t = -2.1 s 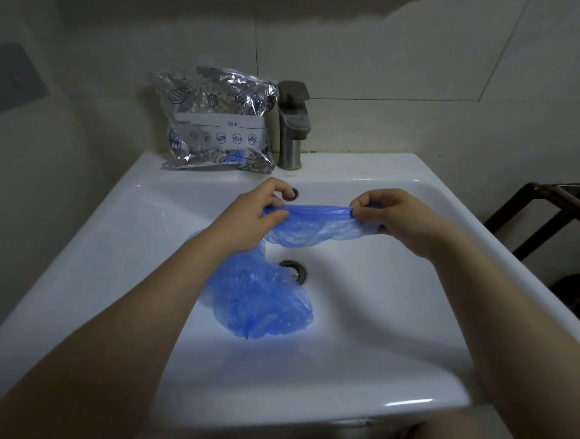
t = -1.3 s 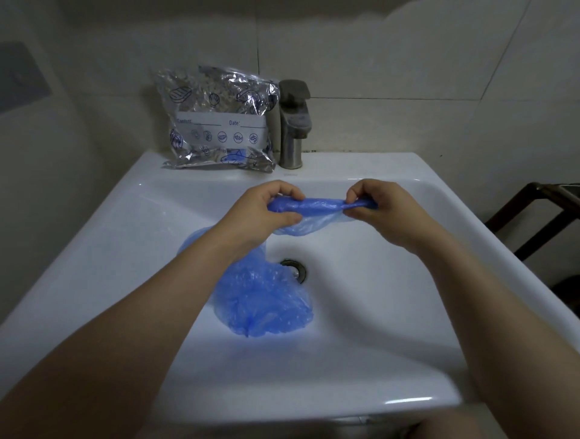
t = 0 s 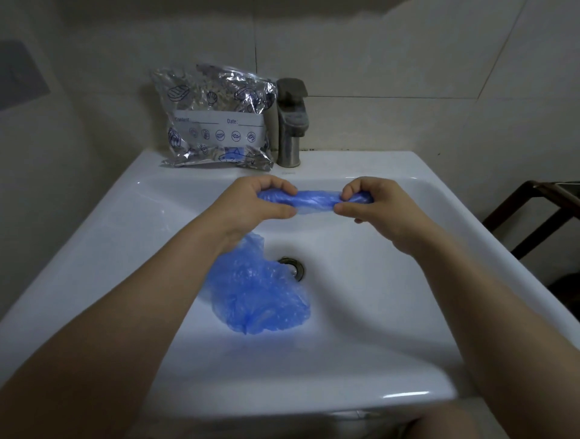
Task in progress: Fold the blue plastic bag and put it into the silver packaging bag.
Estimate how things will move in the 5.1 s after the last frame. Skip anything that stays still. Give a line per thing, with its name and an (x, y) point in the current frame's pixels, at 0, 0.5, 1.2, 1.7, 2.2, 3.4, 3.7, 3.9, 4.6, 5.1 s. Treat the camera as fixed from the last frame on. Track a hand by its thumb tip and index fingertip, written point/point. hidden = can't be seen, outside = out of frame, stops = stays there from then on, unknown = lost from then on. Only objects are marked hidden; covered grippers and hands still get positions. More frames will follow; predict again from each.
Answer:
blue plastic bag: (315, 200) (307, 194) (285, 200) (285, 200) (291, 187) (298, 195) (309, 196) (308, 198) (301, 196) (301, 204)
left hand: (294, 214)/(295, 195) (280, 196)/(284, 187) (253, 181)/(273, 184) (291, 193)/(274, 177) (316, 192)/(290, 168) (301, 202)/(309, 196) (303, 193)/(311, 198) (308, 192)/(310, 201) (298, 196)/(307, 188) (301, 204)/(305, 198)
right hand: (331, 206)/(341, 201) (333, 200)/(329, 203) (309, 224)/(308, 224) (318, 233)/(300, 227) (312, 210)/(319, 221) (308, 214)/(305, 212) (311, 207)/(316, 202) (309, 207)/(311, 208) (304, 208)/(299, 196) (305, 206)/(302, 205)

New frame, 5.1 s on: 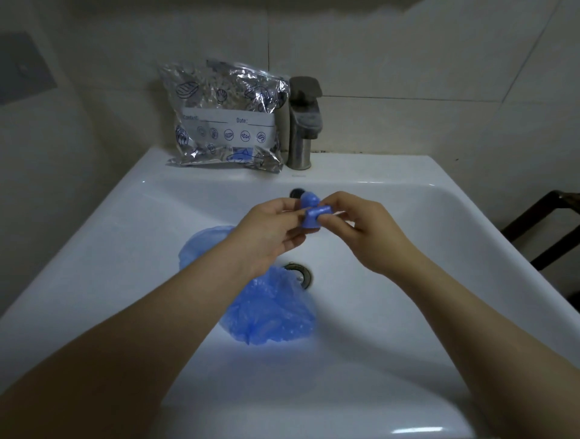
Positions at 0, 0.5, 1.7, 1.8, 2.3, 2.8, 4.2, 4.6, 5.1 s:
blue plastic bag: (312, 211) (331, 214) (274, 57) (270, 41) (246, 56) hidden hidden hidden hidden
blue plastic bag: (205, 246) (205, 246) (205, 246) (205, 246) (205, 246) (205, 246) (334, 203) (339, 195) (309, 214)
silver packaging bag: (227, 118) (227, 118) (229, 117) (230, 116) (228, 105) (231, 113) stops
left hand: (311, 211)/(316, 204) (325, 217)/(335, 209) (247, 81)/(248, 54) (231, 74)/(239, 41) (236, 79)/(233, 72) (234, 67)/(237, 79) (302, 190)/(297, 188) (311, 183)/(314, 193) (301, 214)/(287, 155)
right hand: (315, 213)/(312, 212) (330, 201)/(320, 190) (280, 69)/(282, 59) (275, 59)/(278, 49) (243, 46)/(245, 46) (239, 52)/(245, 68) (355, 197)/(350, 203) (313, 211)/(316, 219) (346, 237)/(316, 239)

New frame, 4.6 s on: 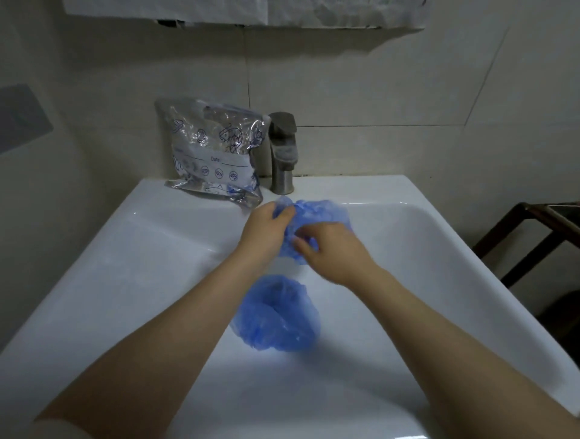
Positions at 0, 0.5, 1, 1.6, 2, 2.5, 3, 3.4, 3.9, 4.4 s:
blue plastic bag: (313, 222) (291, 241) (286, 254) (295, 238) (312, 240) (308, 238) (316, 222) (342, 211) (322, 193) (289, 189)
left hand: (291, 209)/(293, 219) (283, 237)/(268, 184) (249, 210)/(257, 211) (251, 206)/(252, 212) (273, 231)/(265, 229) (238, 207)/(256, 204) (253, 190)/(262, 193) (263, 215)/(264, 209) (286, 190)/(312, 207) (262, 188)/(278, 186)
right hand: (292, 236)/(297, 242) (325, 258)/(298, 261) (309, 277)/(314, 270) (340, 227)/(349, 229) (375, 216)/(367, 219) (348, 217)/(340, 222) (376, 193)/(362, 179) (410, 184)/(408, 168) (305, 226)/(292, 217) (292, 230)/(286, 223)

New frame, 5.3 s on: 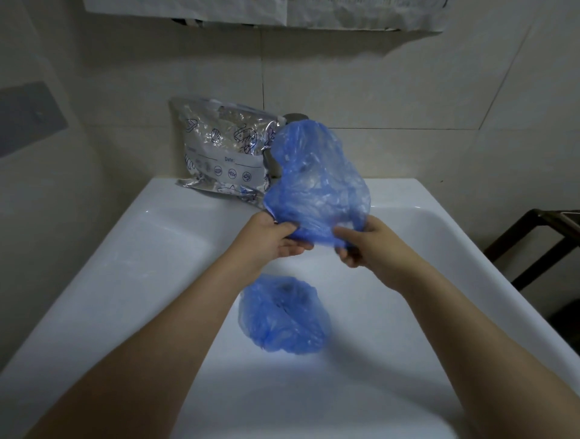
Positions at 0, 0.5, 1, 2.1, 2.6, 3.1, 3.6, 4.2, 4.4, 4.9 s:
blue plastic bag: (317, 187) (325, 177) (327, 173) (337, 196) (320, 247) (331, 225) (328, 227) (318, 242) (317, 235) (318, 234)
left hand: (296, 221)/(304, 220) (299, 210)/(309, 204) (294, 200)/(304, 193) (300, 218)/(310, 205) (303, 232)/(281, 237) (293, 224)/(299, 207) (288, 211)/(298, 200) (294, 213)/(291, 218) (296, 226)/(293, 207) (288, 231)/(295, 223)
right hand: (333, 227)/(331, 230) (343, 210)/(338, 209) (352, 205)/(351, 194) (367, 224)/(377, 214) (338, 226)/(350, 232) (363, 214)/(359, 210) (362, 210)/(353, 205) (337, 227)/(332, 231) (338, 238)/(335, 227) (352, 222)/(344, 226)

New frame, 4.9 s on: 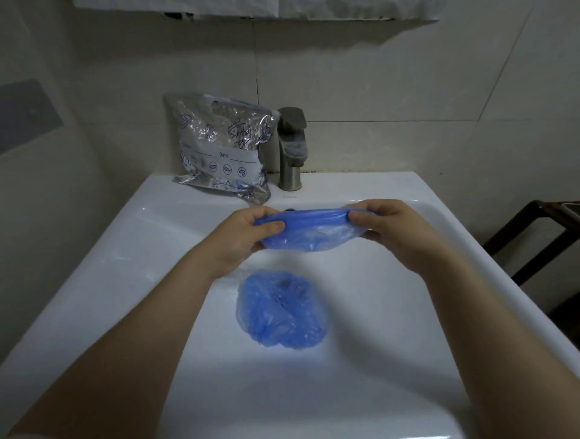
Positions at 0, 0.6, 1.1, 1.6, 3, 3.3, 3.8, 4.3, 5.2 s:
blue plastic bag: (313, 228) (312, 239) (311, 232) (317, 229) (311, 227) (292, 223) (289, 229) (285, 233) (293, 221)
left hand: (283, 225)/(290, 217) (299, 221)/(288, 234) (292, 232)/(297, 222) (297, 226)/(303, 217) (289, 232)/(294, 225) (279, 215)/(280, 212) (265, 210)/(265, 206) (289, 214)/(283, 207) (299, 226)/(303, 211)
right hand: (347, 216)/(339, 219) (324, 223)/(333, 236) (338, 227)/(329, 229) (345, 227)/(342, 217) (334, 225)/(333, 226) (316, 240)/(315, 241) (311, 248)/(303, 251) (319, 257)/(292, 250) (300, 245)/(308, 223)

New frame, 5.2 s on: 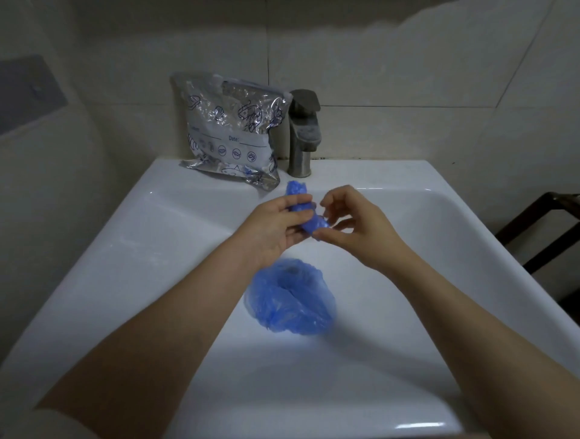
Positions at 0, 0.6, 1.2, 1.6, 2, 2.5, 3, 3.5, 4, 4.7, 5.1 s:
blue plastic bag: (304, 208) (312, 200) (319, 215) (313, 209) (324, 215) (321, 207) (298, 162) (259, 62) hidden hidden hidden
silver packaging bag: (231, 129) (231, 129) (231, 129) (231, 129) (231, 129) (231, 129) (231, 129) (236, 131) (228, 155) (208, 89) (218, 105)
left hand: (311, 213)/(315, 197) (309, 199)/(323, 193) (317, 201)/(326, 189) (313, 208)/(327, 205) (319, 216)/(330, 205) (327, 216)/(328, 206) (309, 170)/(296, 161) (225, 88)/(233, 72) (219, 90)/(227, 91) (218, 119)/(237, 129) (240, 132)/(250, 135)
right hand: (312, 232)/(321, 209) (323, 213)/(322, 211) (321, 210)/(324, 210) (320, 227)/(316, 221) (331, 206)/(329, 212) (325, 197)/(316, 183) (298, 151)/(300, 154) (264, 65)/(262, 56) (241, 104)/(246, 117) (248, 66)/(244, 65) (220, 72)/(229, 91)

